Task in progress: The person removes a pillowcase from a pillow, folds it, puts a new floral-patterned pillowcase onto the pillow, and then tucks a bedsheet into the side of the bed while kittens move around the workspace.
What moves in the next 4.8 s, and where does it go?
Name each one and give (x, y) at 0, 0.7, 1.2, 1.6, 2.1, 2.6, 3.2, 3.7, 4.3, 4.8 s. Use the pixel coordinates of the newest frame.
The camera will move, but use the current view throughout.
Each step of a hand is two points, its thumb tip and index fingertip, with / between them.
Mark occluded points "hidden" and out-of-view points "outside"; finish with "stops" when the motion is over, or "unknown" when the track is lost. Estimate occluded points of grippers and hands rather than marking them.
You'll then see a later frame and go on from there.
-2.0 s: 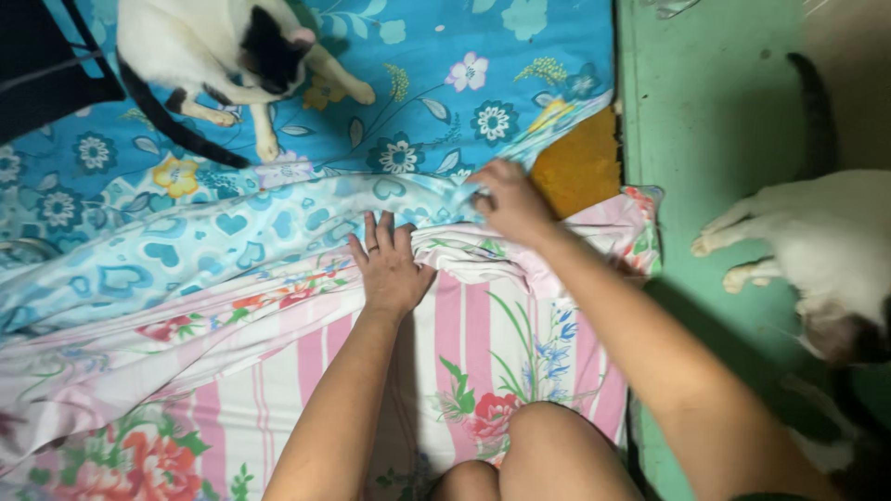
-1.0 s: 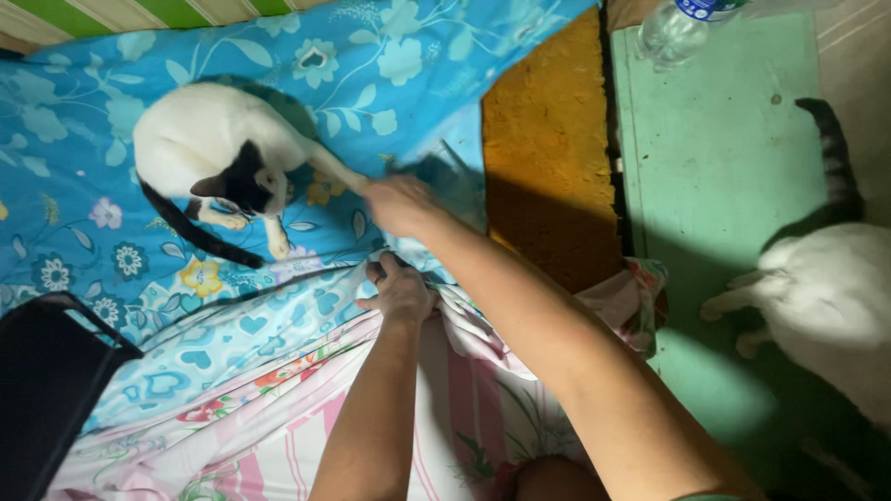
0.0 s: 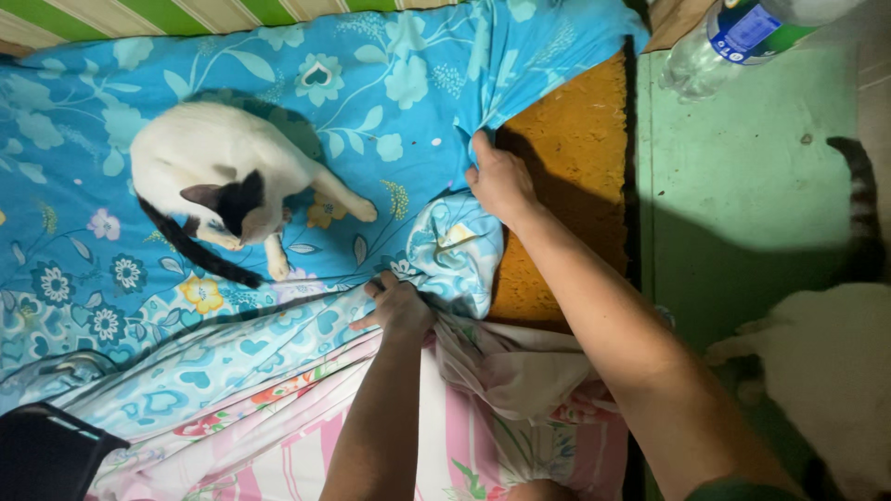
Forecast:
blue floral bedsheet: (334, 237) (331, 240) (314, 248) stops
pink striped floral bedsheet: (439, 424) (439, 424) (434, 429) (481, 461) (481, 429) outside outside (423, 467) (441, 432) (491, 409)
left hand: (424, 315)/(408, 289) (432, 313)/(404, 278) (431, 339)/(405, 297) (444, 316)/(449, 307) (433, 293)/(429, 280) (522, 365)/(528, 369) (340, 364)/(323, 340) (362, 406)/(331, 348) (354, 285)/(327, 262) (484, 297)/(477, 244)
right hand: (469, 171)/(476, 145) (440, 260)/(472, 212) (403, 314)/(401, 287) (618, 412)/(642, 358) (680, 327)/(686, 321) (549, 378)/(560, 336) (807, 383)/(809, 357) (595, 351)/(609, 305) (622, 319)/(649, 286) (609, 316)/(624, 258)

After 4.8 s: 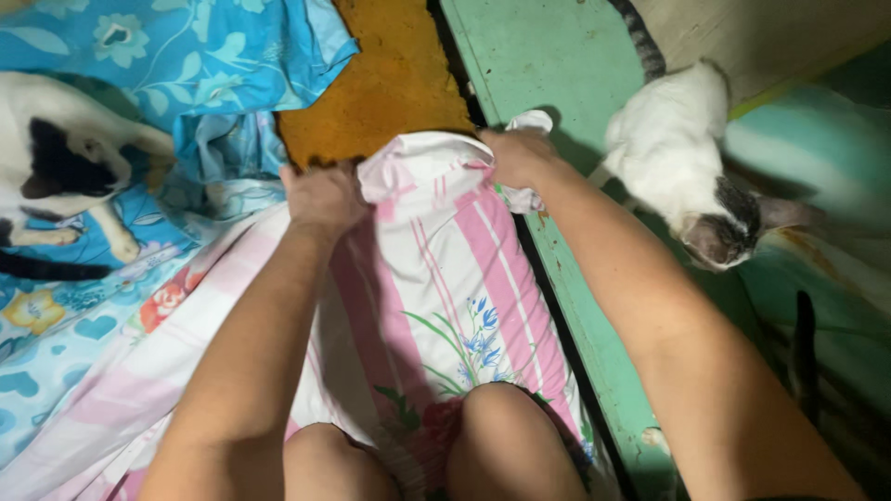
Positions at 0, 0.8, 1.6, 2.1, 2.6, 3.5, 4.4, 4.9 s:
pink striped floral bedsheet: (397, 299) (398, 262) (377, 220) (383, 207) (374, 219) (370, 205) (358, 154) (353, 139)
left hand: (363, 203)/(339, 153) (373, 149)/(342, 138) (327, 55)/(327, 32) (335, 31)/(330, 23) (364, 49)/(349, 26) (352, 30)/outside outside outside
right hand: (486, 184)/(481, 129) (483, 51)/(470, 23) (487, 40)/(480, 17) (450, 57)/outside (432, 16)/outside (419, 8)/outside outside outside

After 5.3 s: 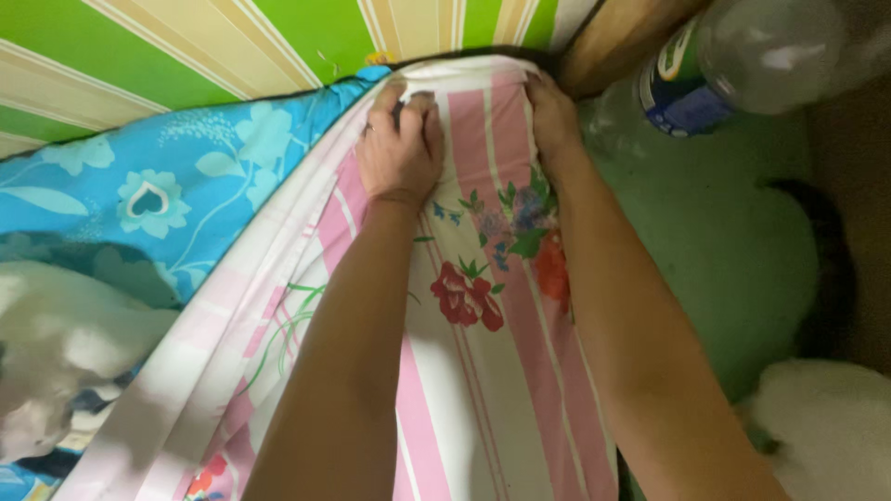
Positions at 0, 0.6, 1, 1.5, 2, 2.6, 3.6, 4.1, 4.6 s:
pink striped floral bedsheet: (425, 320) (429, 323) (429, 321) (427, 318) (426, 316) (427, 318) (440, 326) (426, 415) (355, 486)
left hand: (438, 112)/(428, 97) (448, 114)/(434, 71) (455, 105)/(424, 76) (454, 116)/(425, 64) (454, 120)/(424, 65) (450, 112)/(426, 62) (456, 110)/(432, 74) (467, 274)/(435, 219) outside/(481, 459)
right hand: (534, 69)/(519, 62) (489, 62)/(501, 68) (501, 120)/(538, 84) (511, 83)/(491, 80) (506, 64)/(478, 84) (485, 99)/(508, 68) (482, 98)/(518, 87) (526, 285)/(560, 248) (592, 473)/(600, 430)

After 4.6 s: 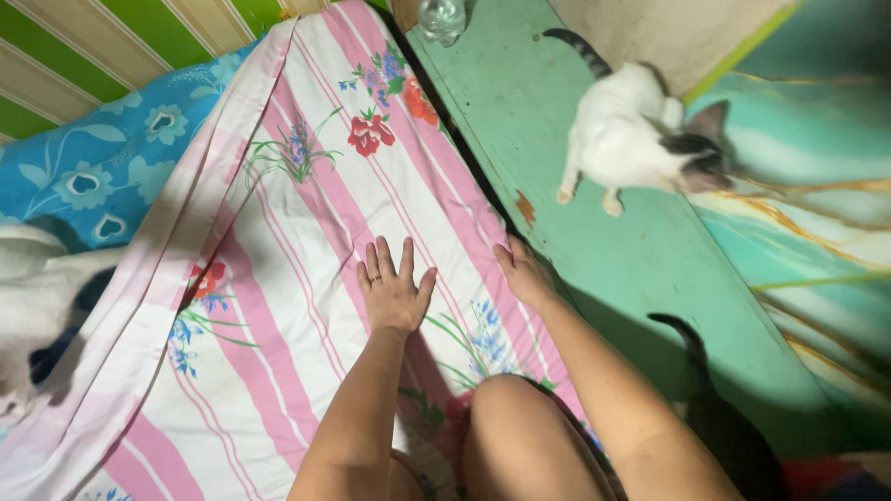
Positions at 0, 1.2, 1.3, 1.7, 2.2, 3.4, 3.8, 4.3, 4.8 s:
pink striped floral bedsheet: (320, 285) (316, 252) (319, 253) (316, 257) (311, 244) (355, 244) (359, 240) (365, 244) (368, 259)
left hand: (432, 273)/(406, 240) (424, 185)/(390, 168) (410, 169)/(389, 160) (407, 135)/(381, 131) (383, 114)/(372, 117) (391, 86)/(370, 60) (388, 90)/(369, 63) (381, 91)/(362, 68) (384, 100)/(363, 72)
right hand: (499, 248)/(508, 235) (482, 209)/(481, 199) (474, 199)/(476, 190) (452, 155)/(446, 158) (436, 173)/(446, 167) (391, 108)/(405, 84) (400, 80)/(400, 85) (408, 87)/(397, 91) (398, 115)/(398, 119)

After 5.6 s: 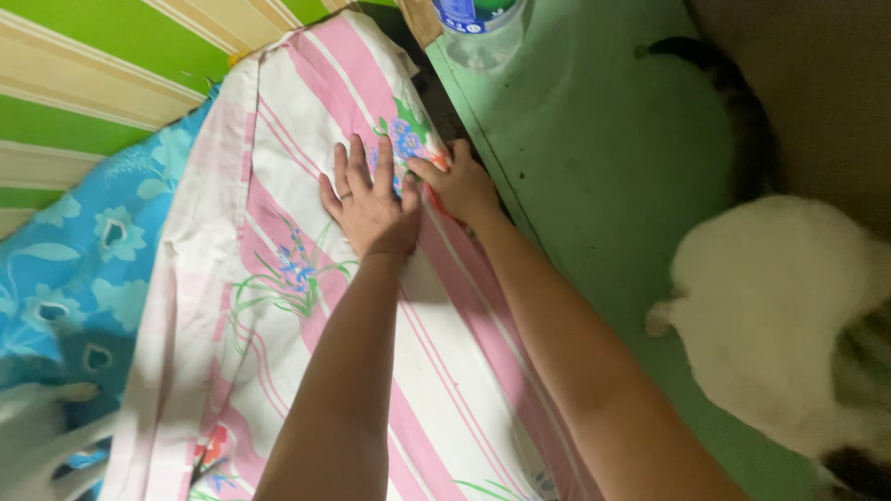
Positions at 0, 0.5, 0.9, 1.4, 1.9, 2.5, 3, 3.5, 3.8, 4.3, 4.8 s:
blue floral bedsheet: (77, 285) (77, 285) (77, 285) (77, 285) (77, 285) (77, 285) (77, 285) (77, 285) outside (47, 469) (56, 493)
pink striped floral bedsheet: (404, 327) (399, 375) (319, 467) outside outside outside outside outside outside outside outside
left hand: (408, 179)/(383, 140) (427, 286)/(387, 243) (434, 445)/(394, 403) outside outside outside outside outside outside outside outside
right hand: (415, 179)/(432, 152) (479, 301)/(507, 251) (533, 417)/(573, 362) outside/(497, 450) outside/(428, 457) outside outside outside outside outside outside/(282, 500)

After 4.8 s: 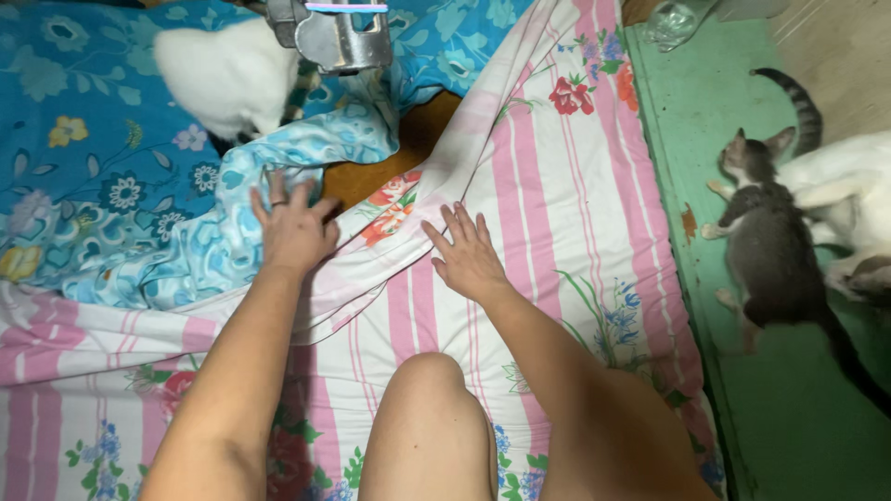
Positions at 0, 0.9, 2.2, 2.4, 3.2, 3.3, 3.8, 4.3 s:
blue floral bedsheet: (188, 188) (270, 174) (270, 174) (276, 180) (293, 161) (290, 162) (279, 157) (340, 101)
pink striped floral bedsheet: (397, 306) (483, 250) (546, 117) (526, 96) stops
left hand: (320, 222)/(317, 198) (473, 187)/(429, 137) (495, 82)/(468, 46) (442, 69)/(409, 36) (387, 12)/(379, 21) (369, 28)/(367, 38) (317, 106)/(318, 109) (472, 61)/(471, 46)
right hand: (436, 264)/(427, 222) (505, 215)/(518, 185) (534, 60)/(541, 24) (542, 55)/(550, 24) stops

